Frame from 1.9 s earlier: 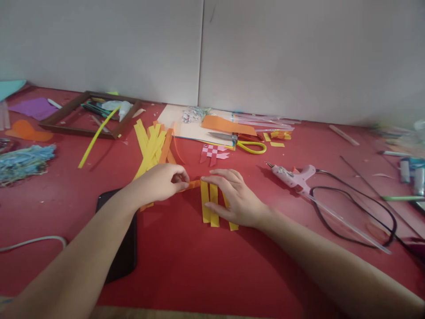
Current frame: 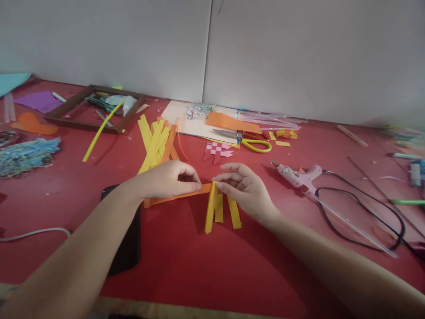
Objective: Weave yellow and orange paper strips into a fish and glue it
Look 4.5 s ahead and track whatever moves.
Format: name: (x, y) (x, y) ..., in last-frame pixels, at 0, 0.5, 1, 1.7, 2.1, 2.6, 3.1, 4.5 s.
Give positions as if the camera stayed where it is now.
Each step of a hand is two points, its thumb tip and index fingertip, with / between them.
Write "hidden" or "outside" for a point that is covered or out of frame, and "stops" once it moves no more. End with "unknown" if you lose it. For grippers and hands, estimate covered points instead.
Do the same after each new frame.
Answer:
orange paper strip: (183, 195) (181, 201) (188, 196) (214, 183) stops
folded yellow paper strip: (211, 208) (207, 215) (203, 212) (207, 203) (205, 200) (202, 200) (204, 202) (200, 201)
left hand: (198, 186)/(196, 190) (210, 195)/(206, 188) (209, 186)/(204, 187) (208, 180)/(209, 178) (204, 178)/(205, 177) (203, 176)/(205, 176) (210, 181)/(211, 172) (206, 179)/(208, 175)
right hand: (217, 184)/(222, 171) (213, 192)/(219, 176) (216, 187)/(219, 176) (222, 178)/(225, 172) (224, 178)/(226, 171) (225, 176)/(227, 171) (224, 175)/(227, 168) (232, 174)/(233, 167)

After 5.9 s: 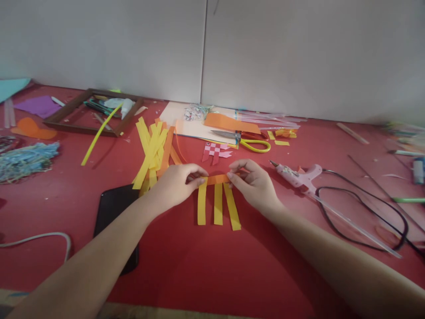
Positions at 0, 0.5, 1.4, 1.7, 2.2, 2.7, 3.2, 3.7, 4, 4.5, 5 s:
folded yellow paper strip: (232, 207) (232, 207) (232, 207) (232, 207) (232, 207) (232, 207) (232, 207) (232, 206) (233, 204) (241, 196) (243, 195)
right hand: (228, 174)/(231, 170) (225, 179)/(227, 177) (227, 178)/(229, 179) (227, 178)/(229, 180) (224, 181)/(227, 181) (227, 178)/(231, 180) (228, 175)/(231, 175) (229, 185)/(232, 178) (229, 187)/(235, 184) (239, 178)/(241, 170) (241, 178)/(243, 170)

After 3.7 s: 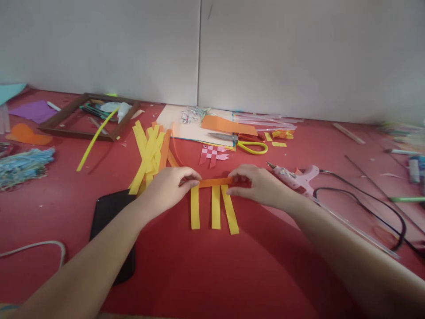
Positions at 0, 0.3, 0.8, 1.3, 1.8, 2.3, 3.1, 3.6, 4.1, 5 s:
orange paper strip: (205, 183) (203, 181) (204, 182) (204, 183) (204, 184) (204, 185) (206, 187) (210, 191) stops
folded yellow paper strip: (195, 206) (193, 204) (195, 206) (197, 209) (196, 209) (196, 210) (198, 212) (202, 217) (205, 210) (205, 208)
folded yellow paper strip: (229, 209) (230, 207) (238, 199) (240, 198) (242, 198) (240, 199) (233, 203) (233, 215) stops
left hand: (198, 180)/(200, 181) (196, 179)/(198, 179) (199, 180)/(199, 181) (203, 182)/(201, 182) (201, 182)/(201, 182) (202, 183)/(201, 183) (205, 185)/(203, 185) (206, 189)/(206, 188) (207, 186)/(208, 182) (204, 194)/(204, 187)
right hand: (226, 188)/(229, 181) (226, 189)/(232, 186) (236, 181)/(238, 172) (238, 180)/(240, 173) (239, 180)/(244, 175) (239, 181)/(244, 177) (233, 187)/(236, 180) (227, 187)/(230, 190) (224, 185)/(225, 183) (216, 197)/(212, 181)

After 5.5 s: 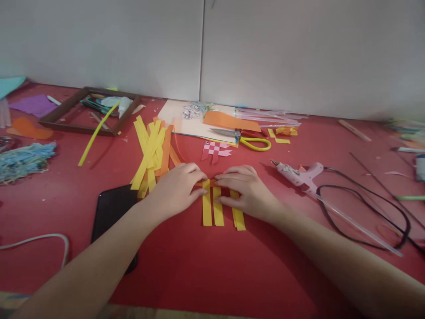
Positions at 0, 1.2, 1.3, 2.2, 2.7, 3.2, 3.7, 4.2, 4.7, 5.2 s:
folded yellow paper strip: (207, 204) (209, 207) (209, 207) (208, 209) (208, 219) stops
folded yellow paper strip: (238, 213) (238, 213) (238, 213) (236, 208) (231, 205) (232, 205) (230, 206) (226, 206) stops
left hand: (205, 189)/(206, 181) (205, 191)/(208, 182) (205, 191)/(208, 183) (208, 193)/(211, 191) (214, 201)/(214, 197) (213, 200)/(216, 196) stops
right hand: (217, 197)/(214, 184) (216, 198)/(214, 181) (216, 198)/(214, 181) (227, 189)/(226, 178) (228, 188)/(230, 186) (231, 189)/(231, 187) (228, 189)/(227, 185) (224, 188)/(220, 186) (225, 189)/(221, 186) (227, 186)/(229, 184)

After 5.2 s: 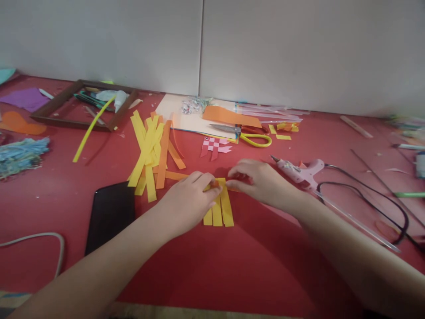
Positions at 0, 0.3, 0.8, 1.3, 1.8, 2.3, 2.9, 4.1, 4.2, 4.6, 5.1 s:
orange paper strip: (212, 184) (213, 184) (214, 185) (215, 184) (187, 187) (199, 186) (200, 186) (200, 181) stops
left hand: (212, 198)/(217, 190) (213, 199)/(219, 190) (211, 199)/(219, 191) (212, 197)/(218, 191) (208, 199)/(216, 196) (213, 208)/(222, 197) (218, 206)/(224, 198) (214, 207)/(222, 196) (216, 207)/(222, 197) (218, 209)/(225, 195) (219, 211)/(226, 190)
right hand: (227, 183)/(229, 181) (233, 187)/(242, 188) (236, 179)/(232, 174) (238, 179)/(235, 178) (224, 181)/(217, 184) (223, 185)/(217, 188) (214, 183)/(215, 184) (215, 180)/(213, 182) (214, 180)/(212, 182) (232, 169)/(231, 172) (234, 180)/(240, 182)

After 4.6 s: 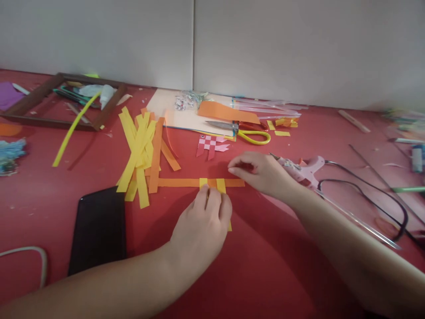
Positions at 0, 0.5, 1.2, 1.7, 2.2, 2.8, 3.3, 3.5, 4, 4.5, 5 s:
orange paper strip: (197, 183) (198, 183) (210, 182) stops
pink hot glue gun: (301, 170) (301, 170) (301, 170) (301, 170) (301, 170) (298, 172) (346, 143) (359, 130) (350, 130) (367, 127) (378, 124)
orange and yellow paper scrap: (286, 122) (286, 122) (286, 122) (286, 122) (286, 122) (286, 122) (286, 122) (286, 122) (286, 122) (292, 120) (298, 110)
left hand: (215, 212)/(223, 197) (217, 214)/(224, 192) (217, 212)/(223, 191) (218, 213)/(223, 191) (215, 214)/(224, 194) (197, 200)/(213, 195) (202, 180)/(202, 178) (200, 173)/(202, 172) (232, 133)/(229, 133) (289, 126)/(286, 117) (298, 119)/(292, 109)
right hand: (230, 169)/(229, 172) (232, 180)/(238, 182) (240, 179)/(241, 182) (227, 180)/(222, 184) (289, 158)/(283, 154) (313, 172)/(295, 165) (311, 160)/(305, 150) (318, 148)/(320, 137) (315, 148)/(316, 138) (323, 146)/(324, 138) (328, 144)/(330, 137)

